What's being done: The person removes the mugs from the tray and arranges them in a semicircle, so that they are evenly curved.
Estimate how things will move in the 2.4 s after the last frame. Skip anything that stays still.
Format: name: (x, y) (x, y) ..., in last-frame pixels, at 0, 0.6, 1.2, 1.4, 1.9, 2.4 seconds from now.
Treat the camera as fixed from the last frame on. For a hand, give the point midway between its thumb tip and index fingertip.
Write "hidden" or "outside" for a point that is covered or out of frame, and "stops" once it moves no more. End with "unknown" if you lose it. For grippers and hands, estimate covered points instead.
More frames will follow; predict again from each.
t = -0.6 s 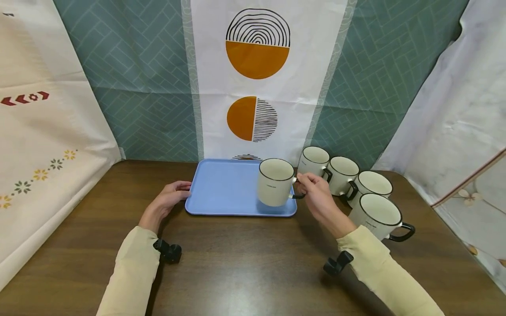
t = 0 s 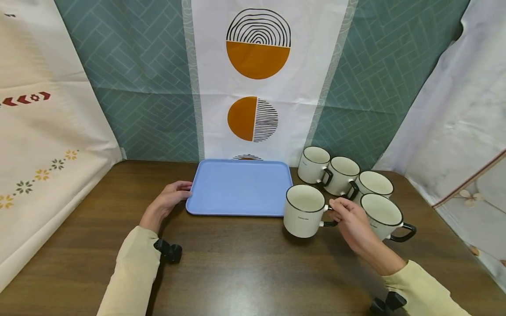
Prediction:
cream mug with black rim and handle: (304, 212) (326, 226) (340, 233) (346, 235) (353, 238) (354, 238)
right hand: (329, 206) (353, 225) (365, 245) (372, 248) (382, 252) (394, 232)

